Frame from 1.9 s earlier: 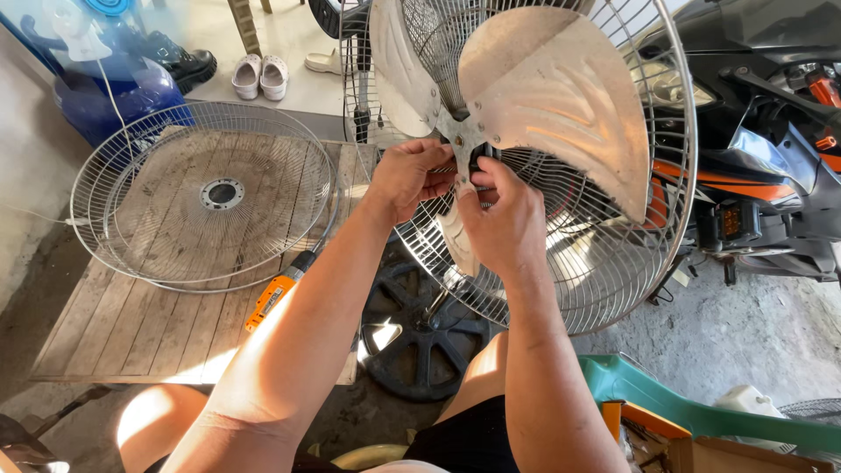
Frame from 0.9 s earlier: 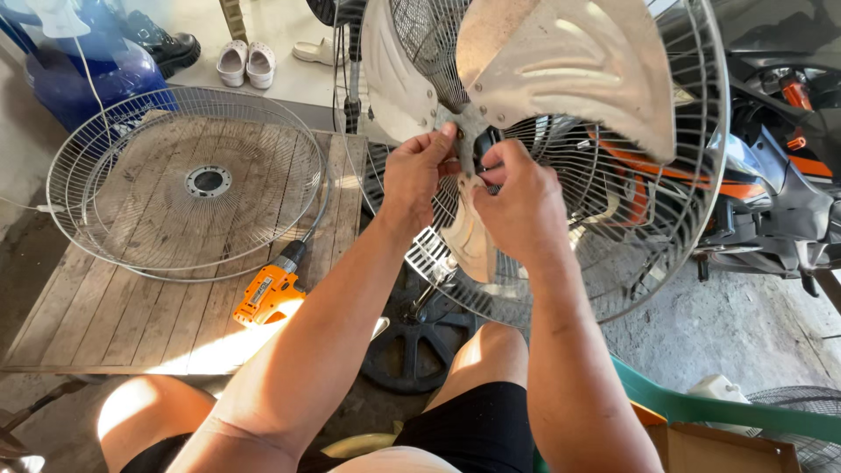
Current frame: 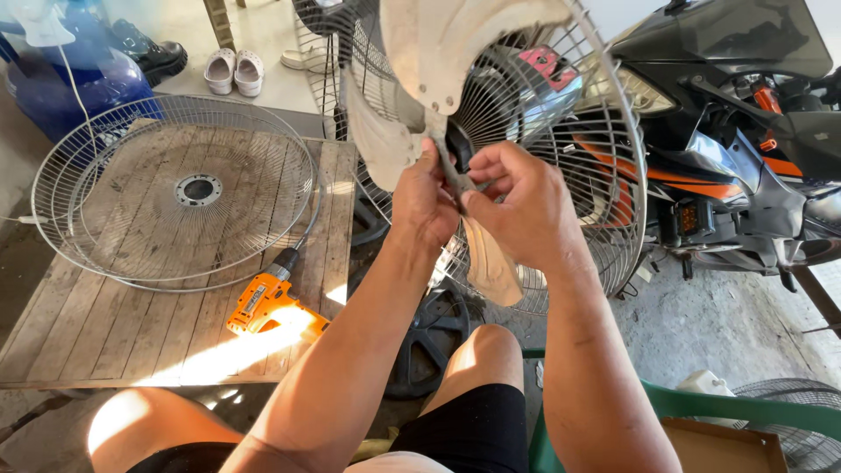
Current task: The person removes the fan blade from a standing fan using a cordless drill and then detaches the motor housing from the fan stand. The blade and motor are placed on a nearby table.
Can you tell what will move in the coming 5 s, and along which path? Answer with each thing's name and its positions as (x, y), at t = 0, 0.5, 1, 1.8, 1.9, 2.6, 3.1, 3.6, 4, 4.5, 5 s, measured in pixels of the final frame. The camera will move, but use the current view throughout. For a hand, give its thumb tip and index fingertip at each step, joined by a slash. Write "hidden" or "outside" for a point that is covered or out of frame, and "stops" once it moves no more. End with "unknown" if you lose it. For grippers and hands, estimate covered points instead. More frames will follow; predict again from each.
three-bladed metal fan blade: (440, 142) (452, 141) (454, 139) (467, 130) (463, 134) (445, 132) (440, 138) (454, 134) (452, 137) (434, 123) (458, 129)
standing fan with rear wire guard: (476, 151) (481, 152) (487, 151) (504, 156) (503, 160) (488, 171) (485, 168) (491, 167) (498, 172) (485, 158) (496, 151)
left hand: (423, 139)/(443, 149) (441, 144)/(445, 151) (441, 146)/(446, 147) (483, 144)/(455, 120) (478, 145)/(454, 129) (462, 146)/(434, 126) (455, 138)/(429, 116) (468, 150)/(422, 115) (468, 150)/(462, 183) (438, 128)/(464, 182) (476, 167)/(457, 98)
right hand: (469, 197)/(475, 168) (469, 188)/(469, 154) (476, 152)/(481, 127) (562, 167)/(568, 151) (613, 162)/(634, 145) (645, 163)/(698, 55) (647, 168)/(715, 61) (667, 150)/(709, 55) (636, 148)/(706, 35) (585, 229)/(642, 133) (651, 208)/(696, 124)

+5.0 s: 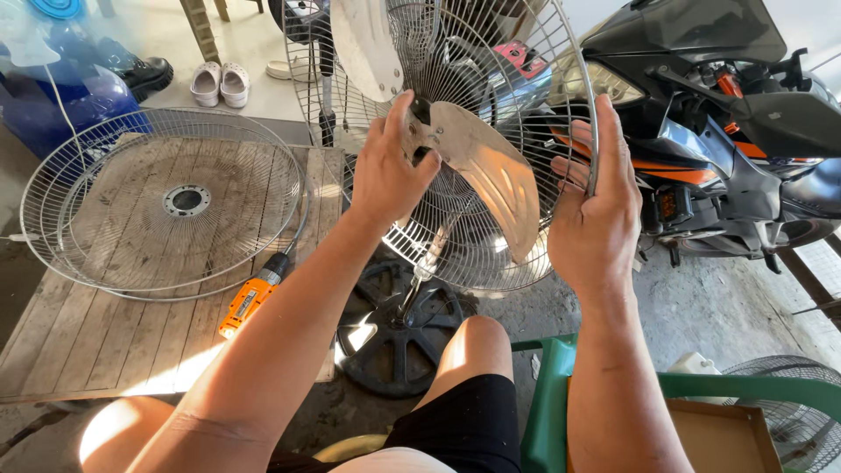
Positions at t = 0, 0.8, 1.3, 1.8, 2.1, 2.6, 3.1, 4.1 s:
three-bladed metal fan blade: (413, 129) (415, 130) (408, 138) (429, 130) (426, 139) (433, 149) (436, 149) (444, 156)
standing fan with rear wire guard: (444, 145) (450, 145) (451, 158) (465, 157) (459, 154) (459, 159) (463, 160) (443, 139)
left hand: (433, 163)/(409, 101) (437, 156)/(419, 112) (424, 158)/(398, 126) (438, 160)/(430, 124) (417, 144)/(419, 131) (418, 157)/(428, 141) (420, 162)/(416, 149) (428, 162)/(432, 148)
right hand: (581, 185)/(605, 107) (609, 145)/(606, 76) (604, 95)/(597, 22) (426, 326)/(429, 311) (424, 220)/(444, 178) (423, 168)/(441, 167) (435, 170)/(448, 176) (453, 164)/(457, 156)

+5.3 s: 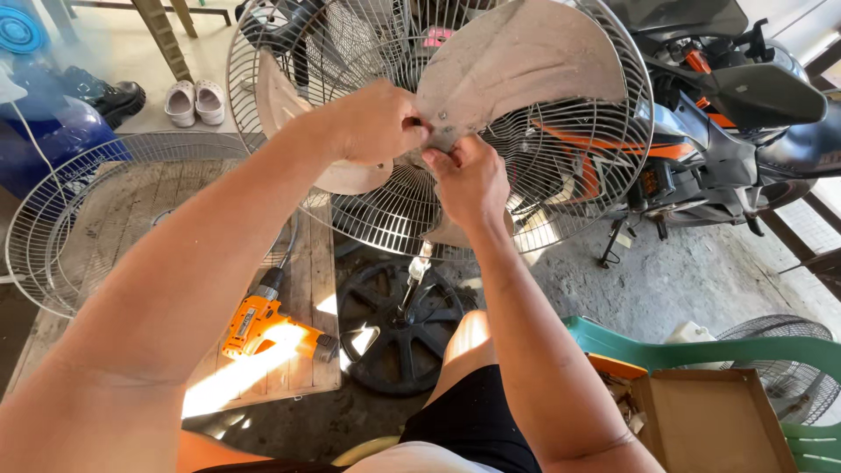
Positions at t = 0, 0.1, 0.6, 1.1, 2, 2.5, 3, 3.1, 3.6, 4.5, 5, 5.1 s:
three-bladed metal fan blade: (436, 142) (440, 143) (440, 165) (443, 161) (445, 158) (445, 174) (452, 165) stops
standing fan with rear wire guard: (440, 147) (442, 145) (446, 151) (450, 143) (447, 153) (457, 173) (471, 155) stops
orange cordless drill: (260, 325) (260, 325) (260, 325) (260, 325) (260, 325) (260, 325) (297, 332) (302, 333) (428, 355) (475, 312) (469, 313) (463, 310)
left hand: (420, 134)/(423, 128) (403, 131)/(409, 122) (417, 74)/outside (406, 7)/outside (410, 179)/(425, 151) (427, 181)/(434, 156) (422, 179)/(446, 154) (425, 179)/(447, 155) (432, 166)/(461, 162) (460, 213)/(448, 171) (451, 225)/(432, 171) (452, 223)/(434, 170)
right hand: (429, 154)/(445, 159) (433, 154)/(450, 157) (418, 172)/(459, 175) (419, 167)/(447, 173) (438, 174)/(450, 172) (447, 213)/(467, 194) (258, 339)/(255, 310) (260, 341)/(257, 308) (404, 359)/(449, 298) (451, 308)/(501, 247) (447, 305)/(495, 247) (446, 302)/(493, 243)

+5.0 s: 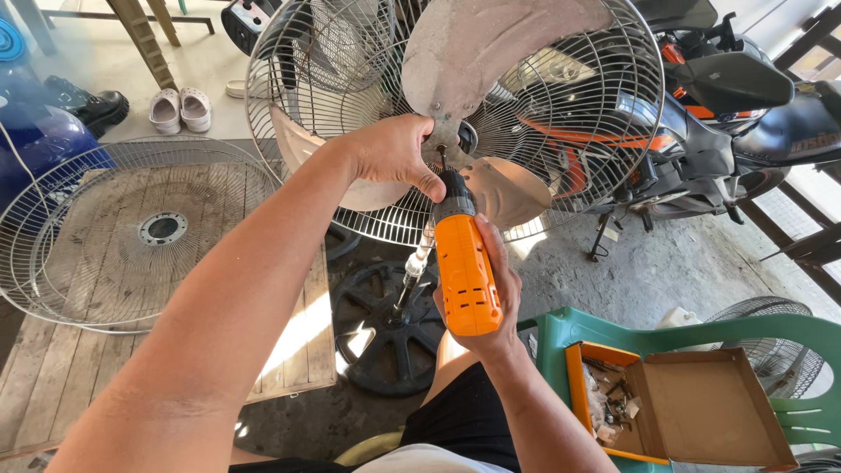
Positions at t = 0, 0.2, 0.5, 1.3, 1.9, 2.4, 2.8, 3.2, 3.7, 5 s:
left hand: (440, 204)/(419, 157) (441, 202)/(420, 155) (440, 201)/(421, 154) (441, 195)/(418, 157) (441, 195)/(419, 153) (444, 191)/(419, 155) (450, 185)/(419, 153) (446, 196)/(425, 154) (442, 191)/(419, 152) (445, 165)/(439, 156)
right hand: (441, 278)/(484, 216) (440, 275)/(481, 213) (437, 276)/(478, 213) (441, 273)/(478, 206) (439, 273)/(479, 208) (442, 272)/(480, 206) (451, 265)/(485, 204) (451, 277)/(485, 210) (443, 277)/(481, 212) (454, 284)/(479, 232)

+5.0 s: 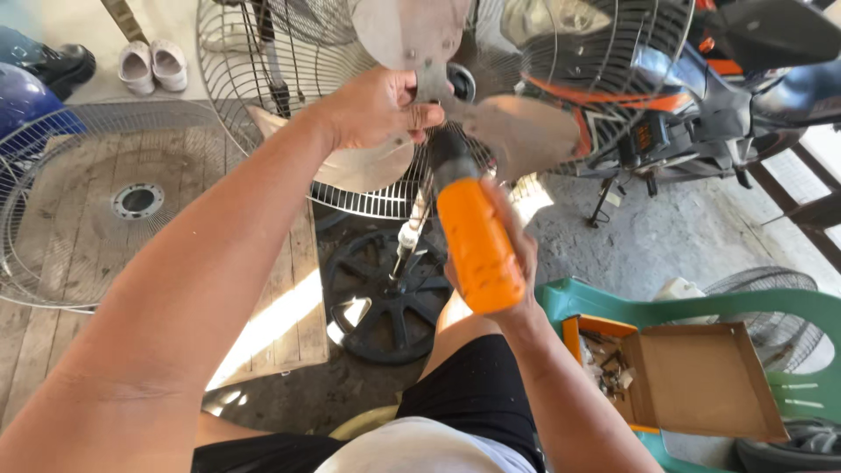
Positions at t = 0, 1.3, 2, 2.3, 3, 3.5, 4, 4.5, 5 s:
three-bladed metal fan blade: (434, 100) (413, 112) (403, 103) (413, 87) (405, 98) (405, 104) (392, 93) (372, 108) (359, 109)
standing fan with rear wire guard: (453, 92) (453, 92) (453, 92) (409, 58) (425, 63) (436, 65) (453, 40) (432, 61) (425, 51)
orange cordless drill: (477, 236) (285, 314) (278, 289) stops
left hand: (447, 118)/(440, 108) (423, 135)/(403, 114) (404, 124)/(385, 109) (401, 115)/(406, 92) (385, 85)/(366, 75) (388, 69)/(361, 54) (375, 66)/(362, 44) (351, 79)/(345, 64) (336, 88)/(334, 72)
right hand: (456, 255)/(485, 197) (318, 325)/(306, 300) (402, 143)/(436, 117) (399, 98)/(434, 100) (477, 62)/(496, 68) (609, 57)/(616, 62) (633, 57)/(608, 44) (434, 108)/(426, 100) outside

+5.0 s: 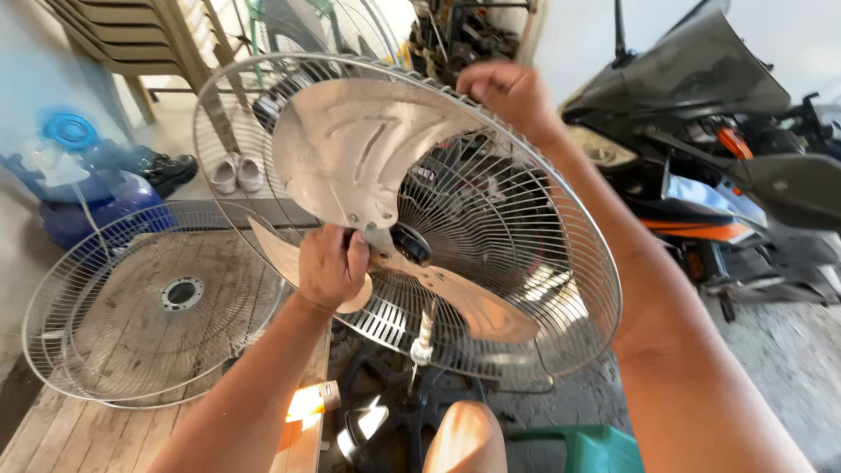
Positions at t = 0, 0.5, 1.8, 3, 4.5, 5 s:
three-bladed metal fan blade: (381, 252) (382, 248) (374, 263) (397, 242) (405, 252) (423, 251)
standing fan with rear wire guard: (420, 243) (421, 240) (411, 256) (409, 260) (391, 265) (402, 248)
left hand: (361, 233)/(362, 218) (362, 231)/(363, 214) (347, 246)/(354, 239) (423, 272)/(379, 224) (400, 289)/(419, 242) (414, 291)/(419, 250)
right hand: (477, 100)/(470, 101) (523, 227)/(515, 229) outside (627, 266)/(620, 243) (427, 275)/(427, 231) (447, 243)/(444, 227)

